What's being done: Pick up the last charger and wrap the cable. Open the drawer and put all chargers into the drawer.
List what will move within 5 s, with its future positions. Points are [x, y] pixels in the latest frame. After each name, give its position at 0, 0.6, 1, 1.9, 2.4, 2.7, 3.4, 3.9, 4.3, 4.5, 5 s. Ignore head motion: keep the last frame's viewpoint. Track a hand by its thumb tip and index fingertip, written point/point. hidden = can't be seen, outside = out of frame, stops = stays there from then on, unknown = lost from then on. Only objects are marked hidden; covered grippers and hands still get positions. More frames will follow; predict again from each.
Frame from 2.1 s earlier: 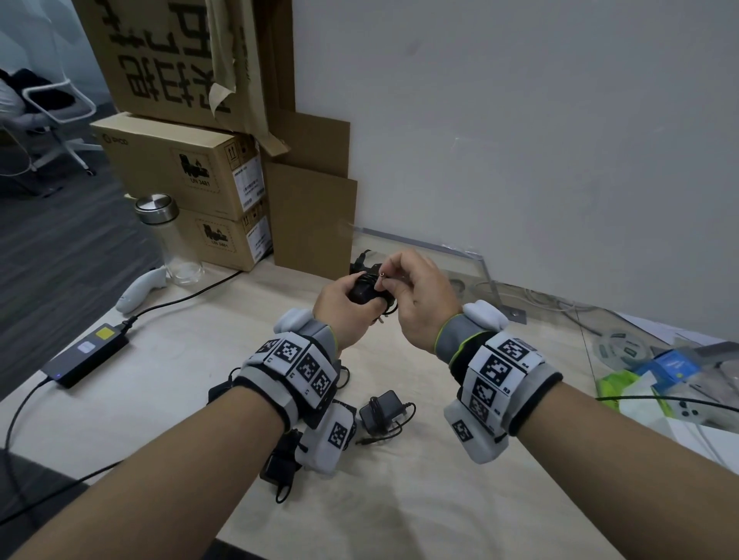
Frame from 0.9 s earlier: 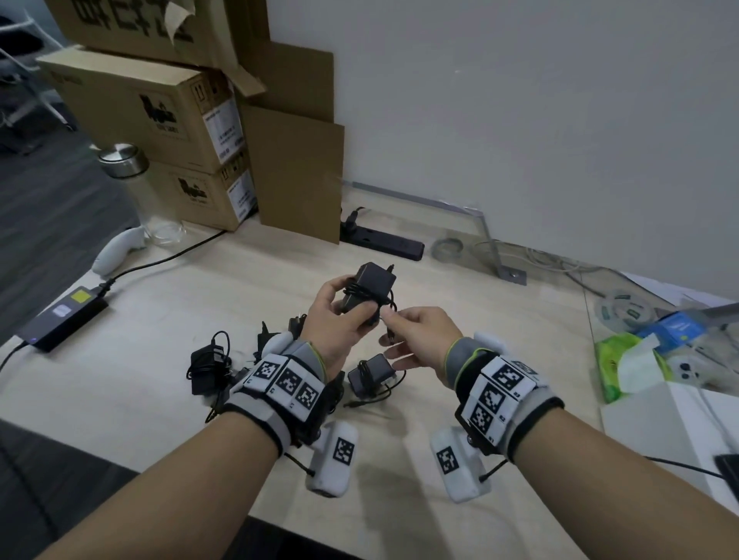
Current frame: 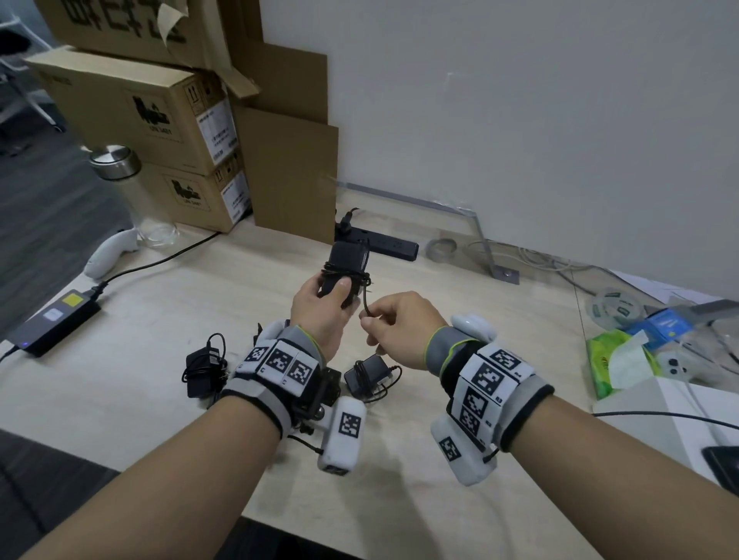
black charger with wrapped cable: [345, 268] [396, 315] [406, 389] [374, 436] stops
left hand: [344, 283]/[345, 276] [394, 336]/[386, 319] [399, 404]/[390, 377] [356, 452]/[345, 424] [405, 507]/[396, 509] outside outside outside outside outside outside
right hand: [362, 317]/[360, 329] [385, 310]/[402, 303] [394, 385]/[411, 375] [391, 435]/[399, 412] [443, 501]/[440, 496] [451, 548]/[457, 555] outside outside outside outside outside

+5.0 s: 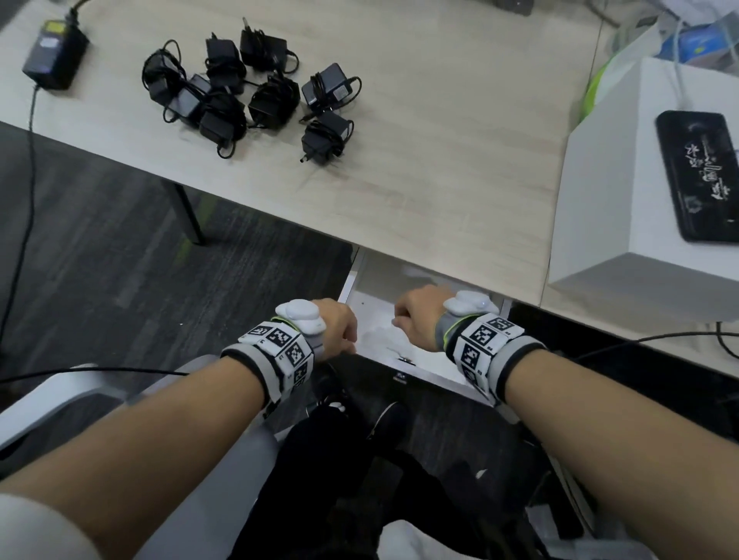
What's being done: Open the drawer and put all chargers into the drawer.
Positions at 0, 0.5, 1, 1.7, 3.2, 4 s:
black charger with wrapped cable: [327, 136] [327, 136] [327, 136] [322, 134] [395, 246] [418, 309]
black charger with wrapped cable: [222, 118] [222, 118] [222, 118] [226, 114] [346, 247] [391, 292]
white desk drawer: [410, 335] [406, 360] [415, 352] stops
left hand: [355, 351]/[349, 343] [340, 375]/[338, 357] [326, 226]/[320, 226] [240, 125]/[205, 90] [347, 263]/[344, 217] [390, 303]/[379, 271]
right hand: [393, 318]/[403, 323] [375, 282]/[385, 287] [355, 226]/[360, 217] [306, 119]/[326, 99] [378, 262]/[391, 210] [405, 325]/[422, 284]

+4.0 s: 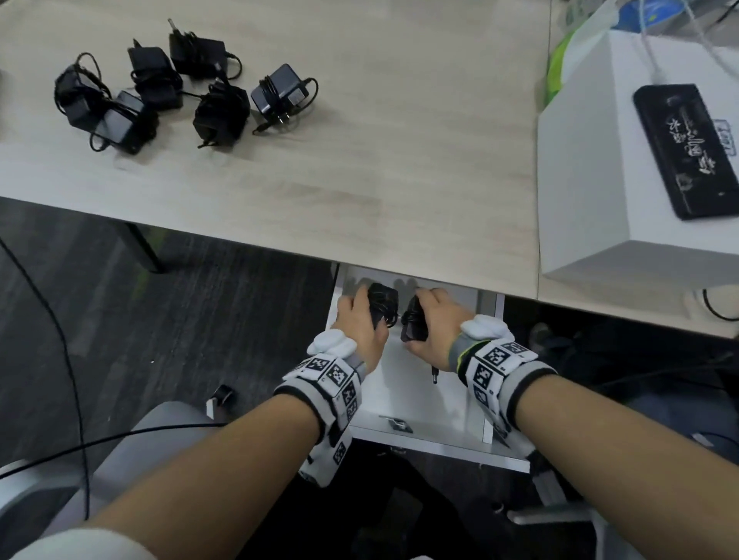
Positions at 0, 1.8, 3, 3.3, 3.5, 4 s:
black charger with wrapped cable: [415, 320] hidden [403, 287] stops
black charger with wrapped cable: [382, 305] [389, 286] [369, 285] stops
black charger with wrapped cable: [221, 113] [221, 113] [222, 101] [239, 109] [239, 110] [279, 141]
black charger with wrapped cable: [279, 94] [279, 94] [269, 93] [277, 102] [285, 105] [329, 141]
left hand: [385, 319]/[367, 285] [386, 310]/[385, 302] [228, 118]/[190, 56] [238, 124]/[212, 77] [236, 126]/[216, 96] [285, 163]/[262, 128]
right hand: [404, 340]/[415, 293] [415, 312]/[410, 292] [282, 112]/[257, 55] [306, 125]/[263, 69] [308, 122]/[298, 86] [333, 167]/[346, 133]

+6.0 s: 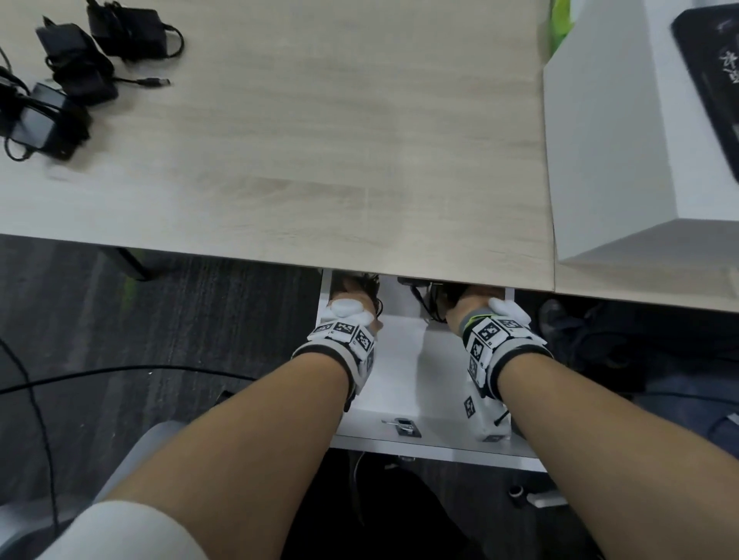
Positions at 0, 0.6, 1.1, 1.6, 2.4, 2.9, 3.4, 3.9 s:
black charger with wrapped cable: [359, 285] [356, 302] stops
black charger with wrapped cable: [51, 121] [51, 121] [51, 121] [53, 110] [93, 126] [89, 122] [205, 174] [349, 284]
black charger with wrapped cable: [128, 31] [128, 31] [128, 31] [128, 31] [124, 38] [143, 42] [261, 137] [397, 266]
left hand: [376, 316]/[348, 290] [368, 316]/[348, 304] [194, 199]/[181, 197] [41, 122]/outside [71, 145]/[58, 94] [88, 135]/[49, 87] [217, 188]/[173, 143] [366, 311]/[342, 259]

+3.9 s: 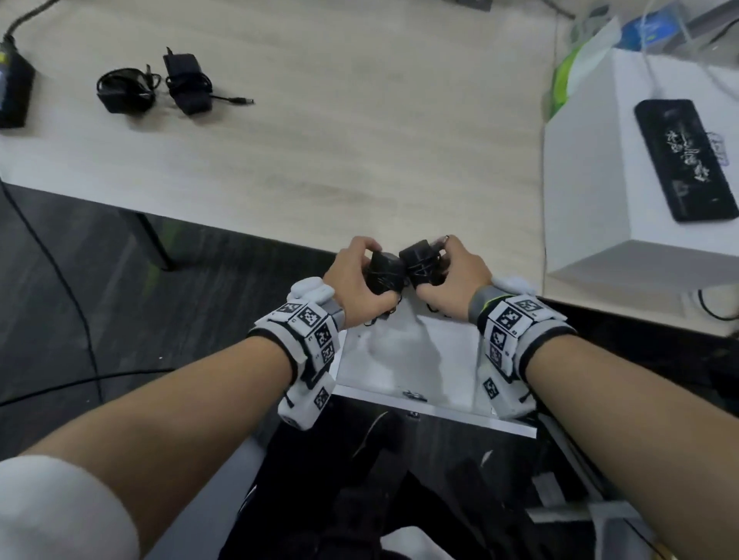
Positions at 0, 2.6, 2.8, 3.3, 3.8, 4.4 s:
black charger with wrapped cable: [385, 272] [410, 310] stops
black charger with wrapped cable: [423, 263] [451, 337] stops
black charger with wrapped cable: [126, 91] [126, 91] [126, 91] [133, 77] [134, 69] [263, 135]
black charger with wrapped cable: [188, 83] [188, 83] [188, 83] [182, 79] [192, 81] [324, 139]
left hand: [397, 293]/[382, 252] [244, 177]/[234, 176] [181, 121]/[166, 105] [152, 89]/[114, 61] [164, 92]/[132, 68] [301, 162]/[265, 127]
right hand: [416, 284]/[430, 255] [303, 162]/[306, 153] [254, 118]/[255, 116] [172, 101]/[185, 54] [180, 102]/[205, 73] [309, 170]/[335, 132]

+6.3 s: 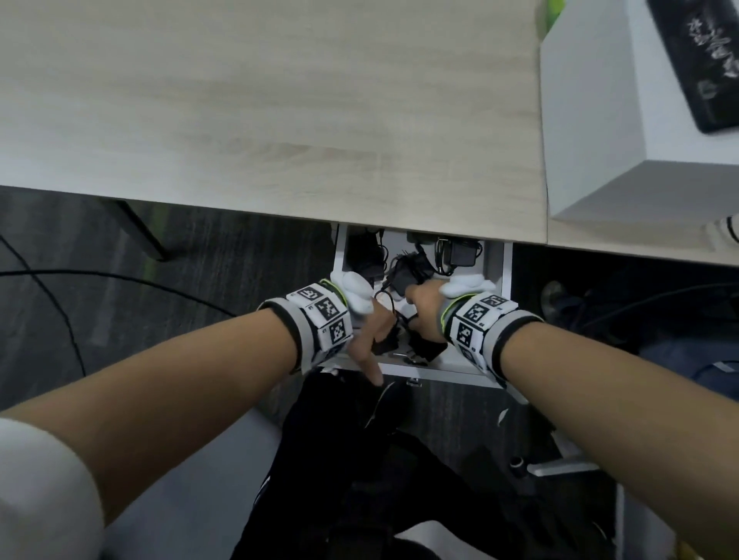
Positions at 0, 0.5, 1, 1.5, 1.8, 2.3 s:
black charger with wrapped cable: [426, 344] [418, 314] hidden hidden hidden hidden
white desk drawer: [421, 312] [422, 298] [410, 271] [403, 258] [394, 251] [394, 251]
left hand: [380, 381]/[370, 337] [369, 355]/[378, 304] [374, 300]/[385, 233] [357, 242]/[373, 203] [336, 223]/[355, 190] [334, 203]/[330, 181]
right hand: [417, 322]/[415, 305] [394, 328]/[404, 256] [402, 305]/[426, 211] [423, 246]/[424, 209] [434, 234]/[425, 197] [394, 195]/[405, 181]

